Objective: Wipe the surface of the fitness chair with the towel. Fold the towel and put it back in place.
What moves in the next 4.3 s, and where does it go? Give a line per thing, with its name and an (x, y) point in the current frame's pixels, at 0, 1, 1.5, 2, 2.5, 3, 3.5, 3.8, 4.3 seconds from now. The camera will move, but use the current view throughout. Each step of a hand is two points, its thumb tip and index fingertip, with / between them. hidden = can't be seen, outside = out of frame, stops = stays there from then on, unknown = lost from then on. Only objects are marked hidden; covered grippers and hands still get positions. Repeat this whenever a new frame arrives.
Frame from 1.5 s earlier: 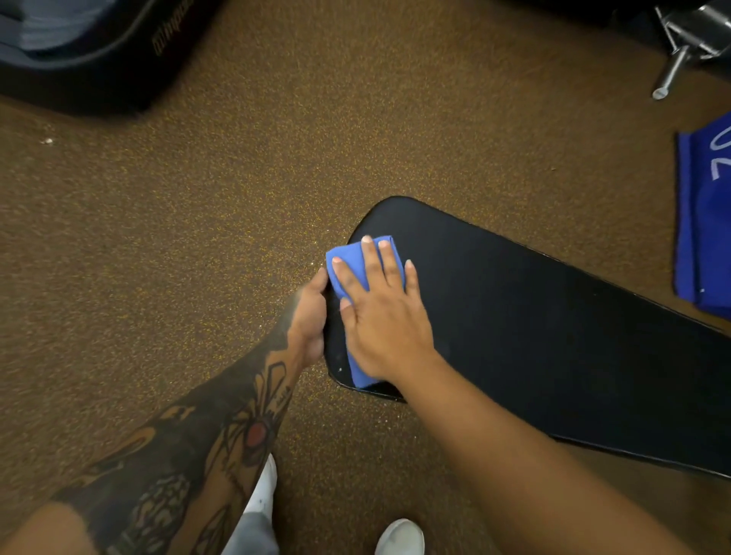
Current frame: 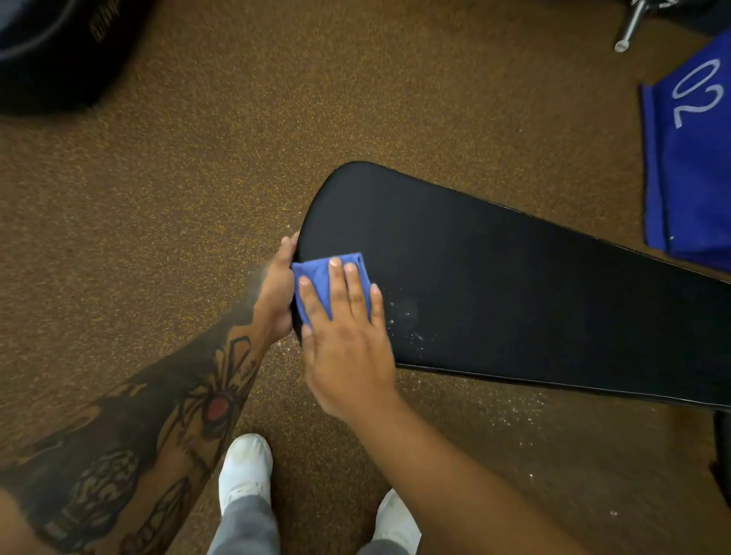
blue towel: (332, 300) (376, 316) (391, 322) (406, 328) (463, 283) (476, 279) (489, 238) (590, 197) hidden
right hand: (309, 325)/(310, 277) (350, 320)/(365, 275) unknown

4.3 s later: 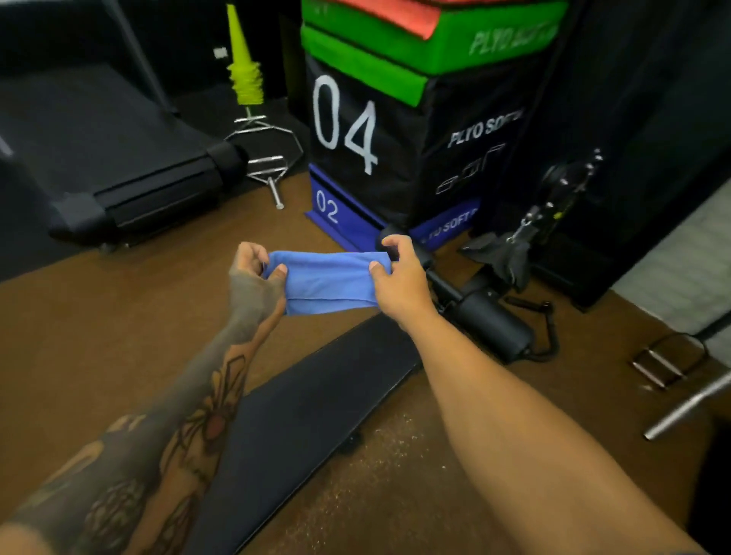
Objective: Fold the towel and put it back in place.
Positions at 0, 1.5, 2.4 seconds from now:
blue towel: (329, 281) (506, 314) (502, 315)
left hand: (276, 270)/(272, 264) (493, 288)/(492, 285) (501, 313)/(500, 307)
right hand: (377, 263)/(380, 243) (534, 324)/(541, 325) (508, 327)/(523, 311)

